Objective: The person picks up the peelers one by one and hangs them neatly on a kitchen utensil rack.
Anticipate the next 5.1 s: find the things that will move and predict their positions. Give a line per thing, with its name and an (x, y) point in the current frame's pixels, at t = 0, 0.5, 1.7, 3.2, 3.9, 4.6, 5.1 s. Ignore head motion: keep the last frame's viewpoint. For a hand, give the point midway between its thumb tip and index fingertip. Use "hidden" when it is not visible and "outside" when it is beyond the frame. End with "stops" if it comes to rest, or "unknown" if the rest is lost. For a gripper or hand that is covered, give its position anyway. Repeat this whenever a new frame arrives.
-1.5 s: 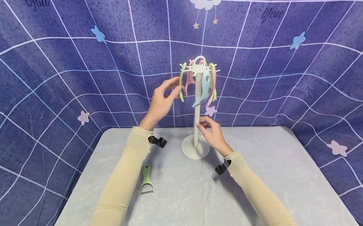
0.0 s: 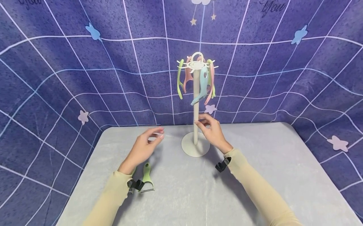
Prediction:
green Y-shaped peeler: (147, 178) (147, 178) (149, 177) (149, 174) (153, 162) (158, 142) (163, 129)
left hand: (160, 132) (152, 148) (145, 177) (144, 172) (149, 161) (155, 141) (160, 128)

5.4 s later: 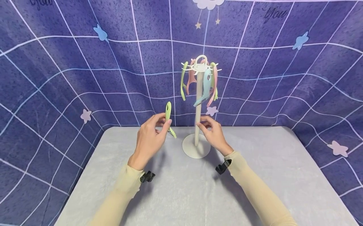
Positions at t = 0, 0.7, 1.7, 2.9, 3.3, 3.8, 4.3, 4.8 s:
green Y-shaped peeler: (168, 119) (173, 94) (184, 83) (185, 84) stops
left hand: (165, 118) (170, 93) (180, 83) (177, 89) (171, 103) (164, 124) (162, 139) (152, 149)

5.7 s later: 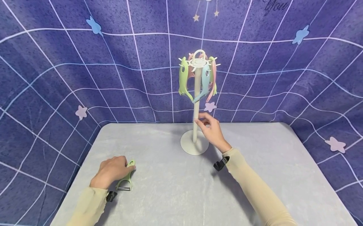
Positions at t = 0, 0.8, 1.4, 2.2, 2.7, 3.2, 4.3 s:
green Y-shaped peeler: (128, 176) (128, 176) (128, 176) (139, 162) (151, 144) (163, 133) (184, 98)
left hand: (126, 168) (125, 171) (124, 172) (134, 162) (147, 145) (159, 134) (181, 101)

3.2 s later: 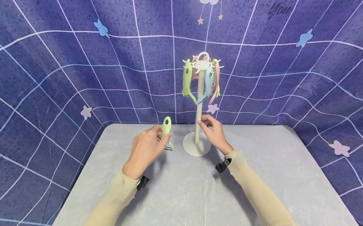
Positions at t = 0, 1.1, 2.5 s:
green Y-shaped peeler: (166, 133) (188, 99) (196, 87)
left hand: (163, 135) (185, 102) (192, 91)

